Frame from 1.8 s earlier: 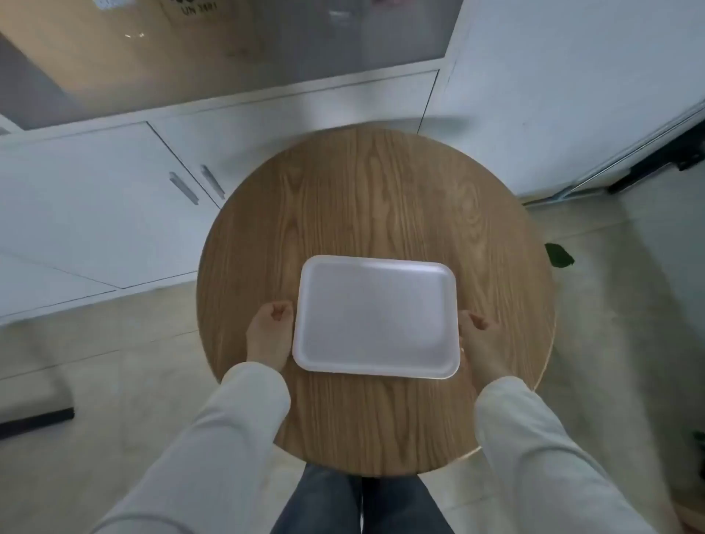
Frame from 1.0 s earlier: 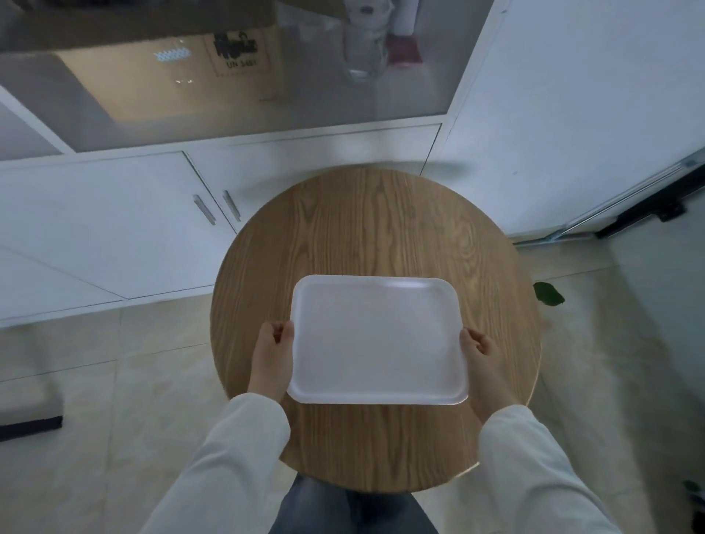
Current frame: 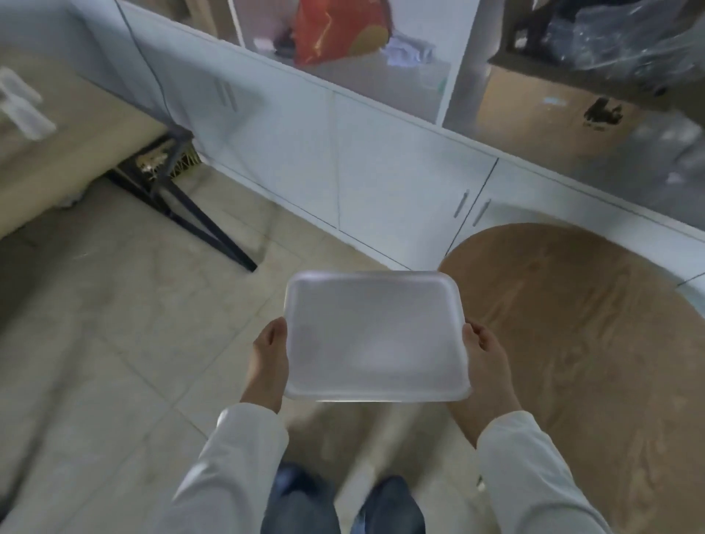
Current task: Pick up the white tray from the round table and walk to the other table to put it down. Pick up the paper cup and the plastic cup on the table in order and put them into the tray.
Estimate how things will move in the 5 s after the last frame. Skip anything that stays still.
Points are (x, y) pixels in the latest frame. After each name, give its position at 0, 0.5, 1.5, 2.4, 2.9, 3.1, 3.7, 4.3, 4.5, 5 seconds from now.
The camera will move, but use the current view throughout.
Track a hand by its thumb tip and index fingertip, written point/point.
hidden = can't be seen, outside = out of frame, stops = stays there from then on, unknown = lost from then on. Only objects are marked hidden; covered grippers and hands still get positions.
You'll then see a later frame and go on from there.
white tray: (376, 337) (117, 319) outside outside outside outside outside outside outside outside
left hand: (283, 328)/(289, 341) (5, 349)/(39, 361) outside outside outside outside outside outside outside outside
right hand: (461, 325)/(450, 317) (193, 271)/(184, 276) outside outside outside outside outside outside outside outside

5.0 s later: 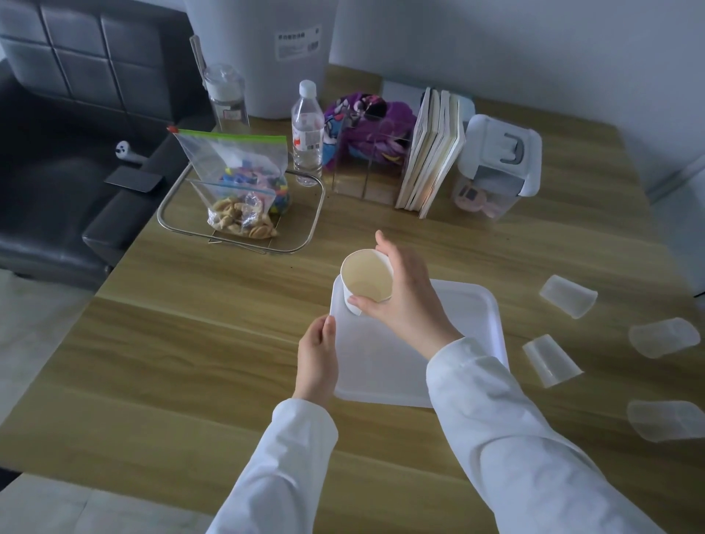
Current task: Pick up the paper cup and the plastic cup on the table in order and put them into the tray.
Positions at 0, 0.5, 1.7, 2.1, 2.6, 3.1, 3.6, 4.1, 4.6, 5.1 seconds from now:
white tray: (405, 350) (412, 335) (401, 333) (420, 348) (444, 372) (442, 373) (447, 369) (454, 350) (453, 352) (487, 361)
white paper cup: (366, 280) (391, 318) stops
white paper cup: (489, 451) (489, 451) (516, 436) (569, 317) (422, 281) (408, 296) (457, 292) stops
clear plastic cup: (552, 360) (552, 360) (552, 360) (552, 360) (552, 360) (552, 360) (552, 360) (552, 360) (570, 356) (571, 326)
left hand: (327, 315)/(336, 338) (323, 308)/(333, 330) (325, 308)/(328, 333) (340, 316)/(348, 338) (362, 330)/(365, 353) (361, 330)/(366, 352) (365, 329)/(370, 351) (382, 331)/(391, 356) (387, 337)/(394, 361) (411, 334)/(416, 352)
right hand: (349, 298)/(377, 230) (445, 292)/(485, 244) (498, 460)/(535, 402) (548, 347)/(596, 281) (410, 316)/(434, 238) (399, 329)/(420, 260) (487, 325)/(522, 280) (554, 376)/(587, 352) (562, 374)/(586, 351) (560, 344)/(583, 287)

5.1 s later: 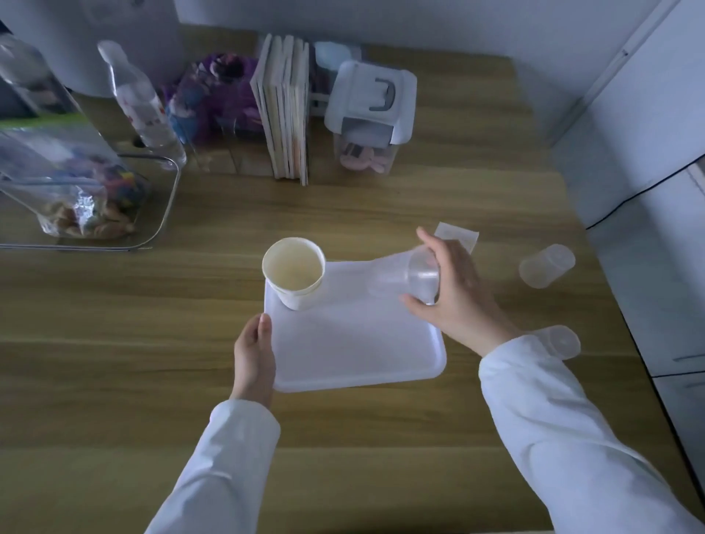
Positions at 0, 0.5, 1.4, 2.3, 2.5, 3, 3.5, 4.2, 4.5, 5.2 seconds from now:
white tray: (354, 326) (361, 329) (360, 294) (372, 288) (378, 296) (382, 321) (384, 331) (426, 319) (435, 307) (440, 302)
clear plastic cup: (404, 276) (360, 277) (387, 220) (387, 220) (387, 220) (387, 220) (387, 220) hidden hidden hidden
clear plastic cup: (457, 237) (457, 237) (457, 237) (455, 227) (440, 214) (405, 253) (388, 279) (408, 269) stops
clear plastic cup: (546, 265) (546, 265) (546, 265) (546, 265) (546, 265) (546, 265) (546, 265) (546, 265) (546, 265) (557, 251)
left hand: (264, 314)/(278, 331) (274, 314)/(284, 335) (281, 292)/(293, 312) (294, 284)/(313, 295) (298, 289)/(315, 306) (294, 312)/(312, 328) (294, 315)/(309, 339) (342, 303)/(359, 317) (363, 299)/(370, 322) (375, 296)/(381, 316)
right hand: (403, 296)/(419, 232) (351, 299)/(365, 225) (449, 258)/(478, 238) (456, 233)/(477, 204) (443, 221)/(463, 176) (395, 273)/(401, 208) (376, 304)/(385, 235) (517, 269)/(540, 217) (565, 266)/(583, 232) (559, 260)/(576, 238)

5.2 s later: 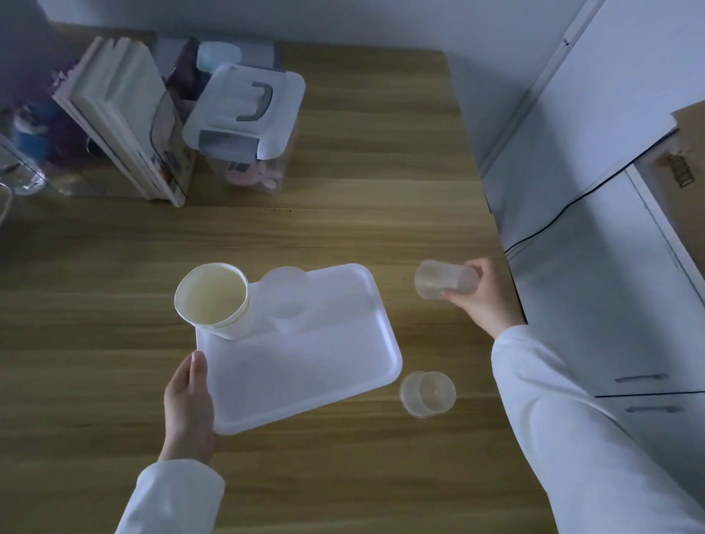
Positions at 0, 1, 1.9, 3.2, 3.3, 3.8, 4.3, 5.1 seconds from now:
white tray: (297, 348) (266, 375) (261, 375) (264, 375) (263, 376) (270, 375) (278, 379) (279, 377)
clear plastic cup: (445, 280) (336, 307) (285, 355) stops
clear plastic cup: (427, 393) (427, 393) (427, 393) (419, 340) (418, 341) (423, 339) (380, 290) (346, 313)
left hand: (198, 351)/(218, 370) (145, 377)/(176, 397) (141, 374)/(174, 386) (149, 370)/(175, 385) (148, 370)/(174, 387) (152, 373)/(184, 387) stops
right hand: (441, 292)/(465, 264) (327, 331)/(360, 289) (330, 345)/(357, 280) (432, 349)/(425, 343) (423, 349)/(419, 343) (405, 354)/(408, 333) (343, 341)/(381, 278) (336, 366)/(387, 295)

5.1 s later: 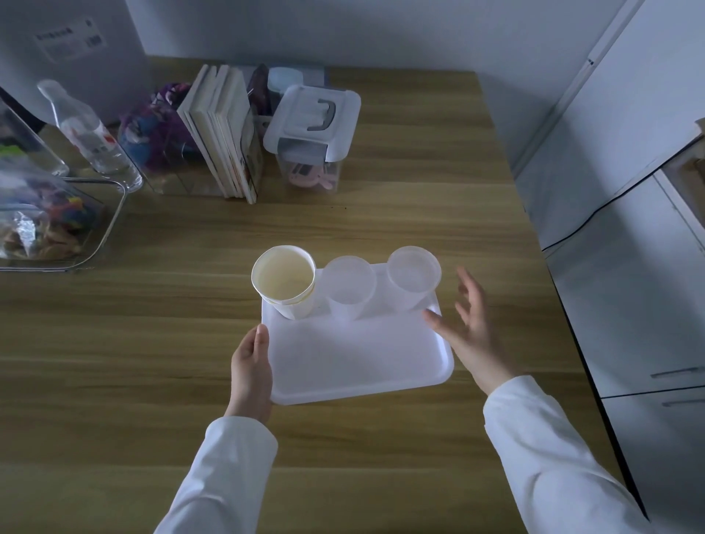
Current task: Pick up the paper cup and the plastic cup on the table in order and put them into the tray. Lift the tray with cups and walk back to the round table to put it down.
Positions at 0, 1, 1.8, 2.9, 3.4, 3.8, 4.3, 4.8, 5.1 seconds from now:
white tray: (356, 334) (368, 332) (444, 422) hidden hidden hidden hidden hidden hidden
left hand: (261, 324)/(284, 338) (279, 332)/(300, 325) (356, 373)/(373, 367) unknown
right hand: (417, 312)/(453, 262) (459, 342)/(441, 340) (539, 512)/(516, 497) unknown

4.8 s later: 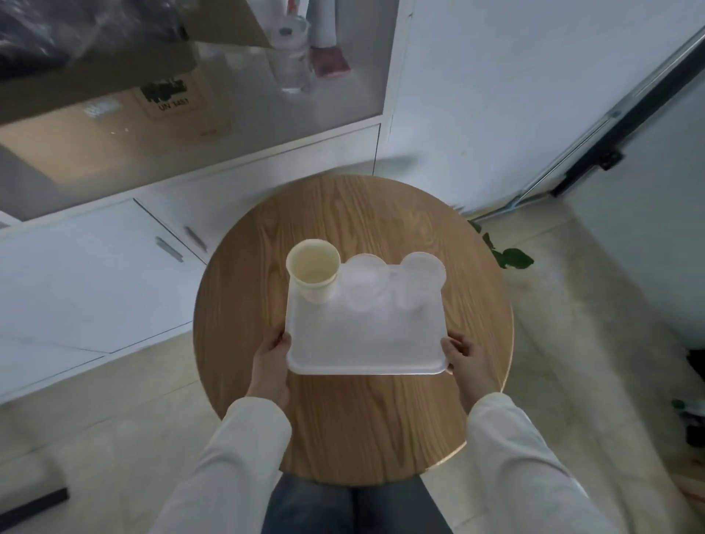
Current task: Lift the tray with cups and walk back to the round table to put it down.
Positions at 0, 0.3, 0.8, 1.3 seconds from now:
white tray: (367, 322) (363, 309) (358, 297) (358, 296)
left hand: (295, 332)/(293, 323) (292, 324)/(291, 313) (291, 317)/(289, 308) (293, 316)/(289, 307)
right hand: (441, 339)/(438, 330) (431, 327)/(430, 321) (421, 311)/(421, 302) (424, 307)/(425, 301)

